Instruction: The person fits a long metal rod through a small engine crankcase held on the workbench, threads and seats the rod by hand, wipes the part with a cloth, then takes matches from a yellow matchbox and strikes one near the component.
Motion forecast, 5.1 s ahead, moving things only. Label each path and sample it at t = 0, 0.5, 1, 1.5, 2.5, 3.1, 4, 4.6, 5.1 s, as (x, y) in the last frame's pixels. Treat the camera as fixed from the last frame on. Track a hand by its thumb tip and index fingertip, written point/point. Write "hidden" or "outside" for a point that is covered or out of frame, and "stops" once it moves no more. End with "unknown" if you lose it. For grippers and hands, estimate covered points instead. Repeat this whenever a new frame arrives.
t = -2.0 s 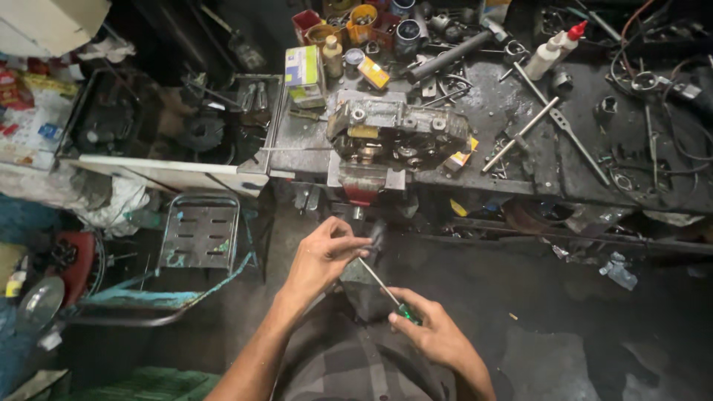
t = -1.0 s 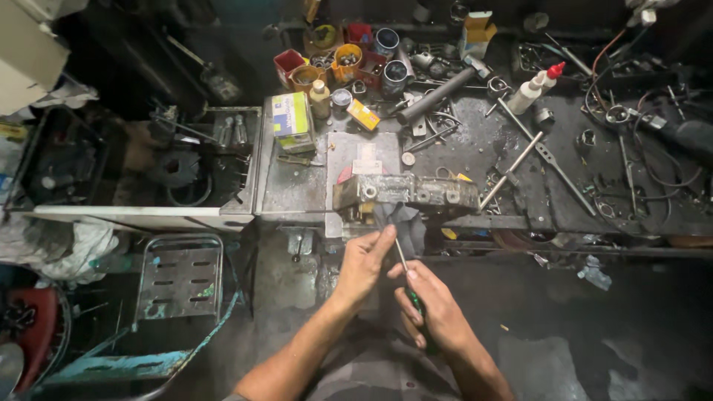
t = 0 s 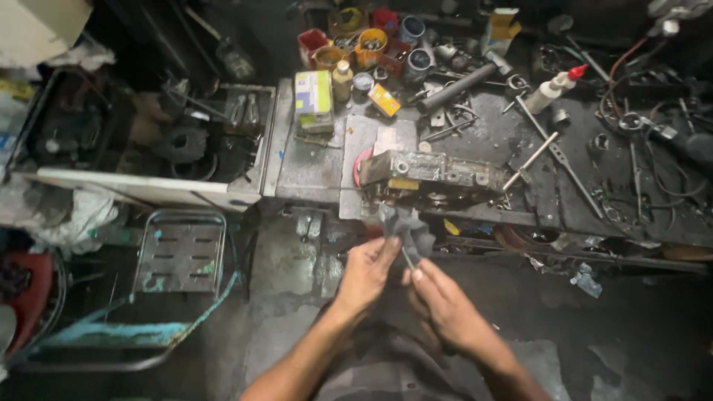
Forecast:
green-handled screwdriver: (411, 265) (424, 304) (457, 309) (464, 300) (551, 280) (436, 303) (433, 248) (421, 242) (430, 264)
dark grey cloth: (408, 233) (369, 266) (378, 274) (416, 308) (464, 288) (409, 249) (426, 207) (416, 205) (420, 228)
left hand: (397, 240)/(397, 261) (344, 284)/(343, 262) (377, 264)/(391, 242) (414, 294)/(430, 283) (424, 287)/(421, 280) (418, 255)/(418, 247) (415, 204)/(424, 208) (399, 203)/(410, 208) (415, 240)/(426, 248)
right hand: (409, 269)/(399, 278) (435, 316)/(425, 326) (474, 336)/(464, 332) (434, 307)/(451, 298) (516, 292)/(537, 301) (438, 327)/(433, 293) (435, 263)/(431, 238) (413, 255)/(414, 238) (432, 283)/(428, 261)

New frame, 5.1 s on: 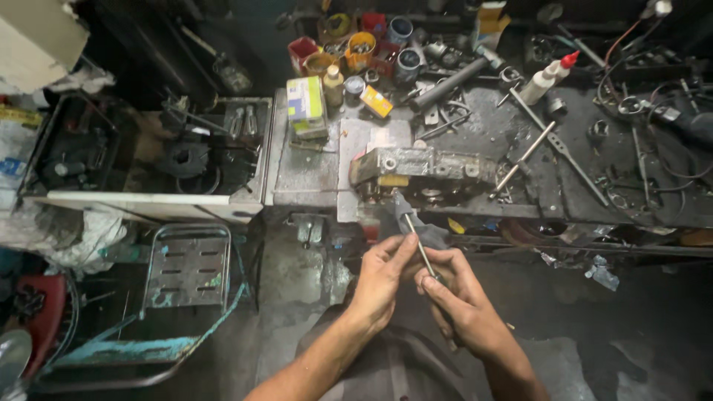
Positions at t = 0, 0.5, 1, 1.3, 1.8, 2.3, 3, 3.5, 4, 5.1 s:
green-handled screwdriver: (427, 261) (416, 228) (408, 235) (430, 278) (417, 230) (412, 262) (422, 235) (398, 232) (426, 316) (587, 289)
dark grey cloth: (414, 225) (424, 203) (414, 209) (413, 235) (426, 207) (404, 228) (418, 206) (402, 195) (393, 268) (547, 76)
left hand: (409, 237)/(421, 244) (402, 196)/(414, 207) (396, 215)/(412, 220) (412, 245)/(426, 255) (401, 197)/(415, 208) (393, 235)/(408, 243) (408, 202)/(421, 214) (384, 199)/(401, 208) (409, 286)/(417, 293) (613, 47)/(597, 60)
right hand: (430, 280)/(425, 258) (409, 237)/(410, 221) (407, 262)/(410, 240) (430, 300)/(431, 273) (411, 242)/(415, 224) (412, 278)/(414, 258) (417, 249)/(417, 228) (384, 236)/(388, 221) (419, 330)/(418, 304) (573, 313)/(583, 296)

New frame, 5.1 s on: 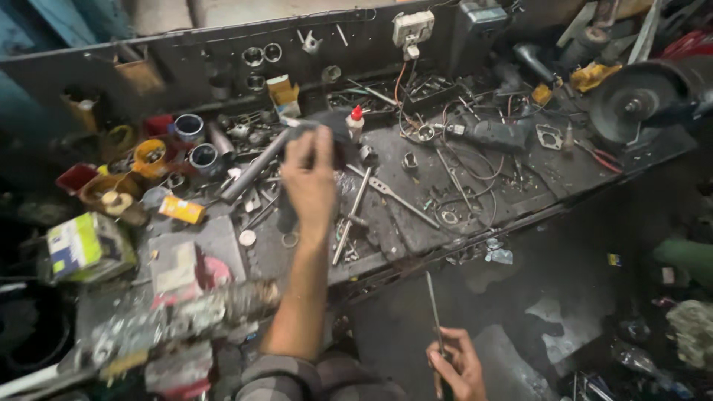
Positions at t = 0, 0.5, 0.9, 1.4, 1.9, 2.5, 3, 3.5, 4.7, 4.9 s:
green-handled screwdriver: (438, 329) (417, 247) (415, 199) (399, 171) stops
dark grey cloth: (315, 150) (273, 165) (282, 170) stops
open yellow cardboard box: (305, 250) (305, 250) (305, 250) (305, 250) (298, 263) (400, 242) (408, 283) (390, 362) outside outside
wooden matchstick: hidden hidden hidden hidden hidden (413, 242) (428, 270) (400, 347) hidden hidden
left hand: (325, 133)/(325, 142) (319, 165)/(303, 157) (366, 223)/(359, 219) (364, 245)/(352, 241) (310, 274)/(277, 264) (406, 258)/(384, 243) (423, 297)/(391, 286) (399, 388)/(385, 381) outside outside
right hand: (436, 357)/(441, 332) (417, 264)/(417, 251) (420, 224)/(414, 195) (409, 195)/(398, 181) (420, 191)/(411, 180) (412, 227)/(392, 219) (409, 269)/(392, 267) (385, 336)/(361, 334) outside outside

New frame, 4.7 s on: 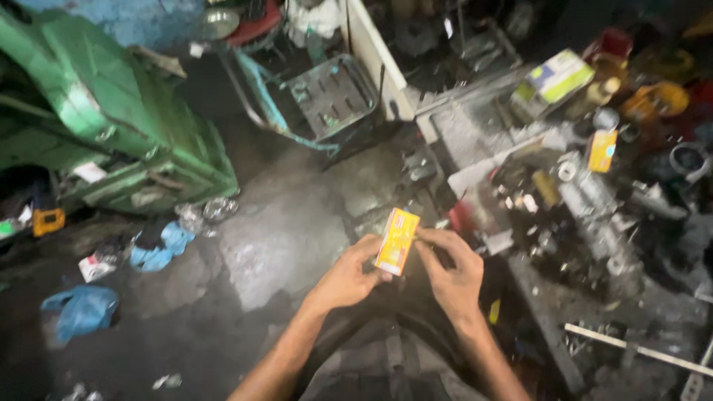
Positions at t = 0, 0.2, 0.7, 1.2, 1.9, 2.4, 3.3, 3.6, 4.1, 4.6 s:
open yellow cardboard box: (397, 241) (423, 215) (454, 172) (447, 153) (427, 154) (473, 109) (508, 118) (503, 119) stops
wooden matchstick: hidden hidden (477, 176) (465, 156) (430, 160) (490, 194) (558, 184) (556, 184) stops
left hand: (392, 273)/(400, 241) (408, 248)/(424, 219) (427, 197)/(459, 166) (413, 164)/(448, 149) (389, 150)/(433, 145) (442, 115)/(468, 109) (480, 133)/(482, 125) (476, 133)/(480, 125) (465, 132)/(481, 127) (468, 129)/(482, 126)
right hand: (419, 244)/(422, 233) (447, 223)/(454, 216) (482, 187)/(496, 183) (467, 171)/(480, 165) (429, 174)/(440, 171) (494, 204)/(509, 202) (559, 206)/(590, 183) (557, 205)/(584, 183) (550, 202)/(580, 179) (552, 201)/(581, 178)

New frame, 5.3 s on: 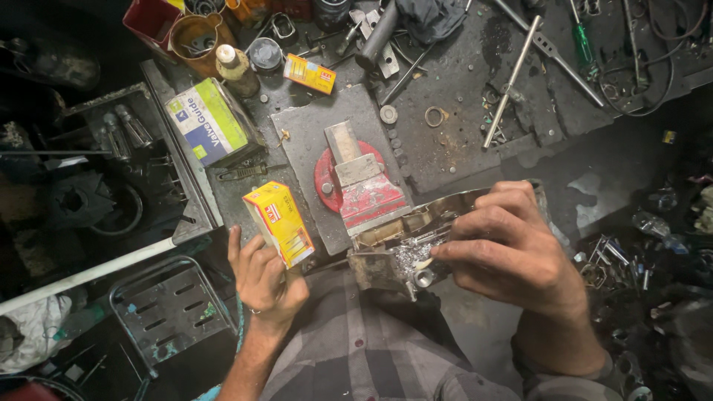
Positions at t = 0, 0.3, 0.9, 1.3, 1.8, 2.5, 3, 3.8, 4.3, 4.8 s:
open yellow cardboard box: (280, 224) (280, 223) (282, 221) (282, 221) (283, 222) (287, 221) (291, 220) (297, 219) stops
wooden matchstick: (424, 263) (427, 262) (428, 263) (428, 263) (428, 266) (434, 267) (432, 273) (430, 282) (430, 290) (429, 293)
left hand: (288, 261)/(289, 255) (286, 260)/(289, 254) (297, 251)/(292, 254) (298, 252)/(293, 251) (300, 251)/(293, 253) (300, 251)/(295, 250) (301, 255)/(299, 250) stops
right hand: (453, 260)/(442, 248) (453, 259)/(445, 250) (456, 266)/(449, 255) (453, 264)/(449, 259) (448, 268)/(454, 265) (448, 287)/(457, 280) (441, 304)/(447, 298) (430, 311)/(428, 308) (427, 317)/(424, 318) (428, 317)/(433, 325)

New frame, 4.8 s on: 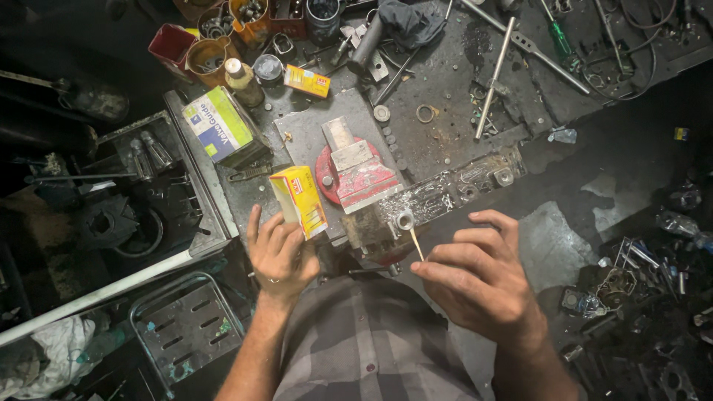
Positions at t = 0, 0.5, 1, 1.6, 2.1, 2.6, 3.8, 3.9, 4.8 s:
open yellow cardboard box: (299, 202) (298, 201) (300, 200) (301, 200) (302, 200) (302, 201) (303, 199) (303, 200) (265, 205)
wooden matchstick: (417, 244) (416, 245) (415, 240) (410, 233) (412, 234) (409, 233) (434, 220) (448, 213) (528, 234)
left hand: (307, 237)/(304, 230) (303, 238)/(304, 230) (305, 238)/(304, 230) (307, 237)/(306, 229) (305, 239)/(305, 230) (307, 237)/(306, 231) (308, 234)/(309, 227) (308, 234)/(308, 227) (286, 234)/(281, 229)
right hand: (419, 271)/(420, 268) (422, 269)/(426, 269) (427, 255)/(430, 255) (428, 241)/(433, 233) (429, 234)/(438, 228) (428, 231)/(432, 224) (453, 221)/(457, 214) (468, 218)/(475, 213) (541, 239)/(545, 234)

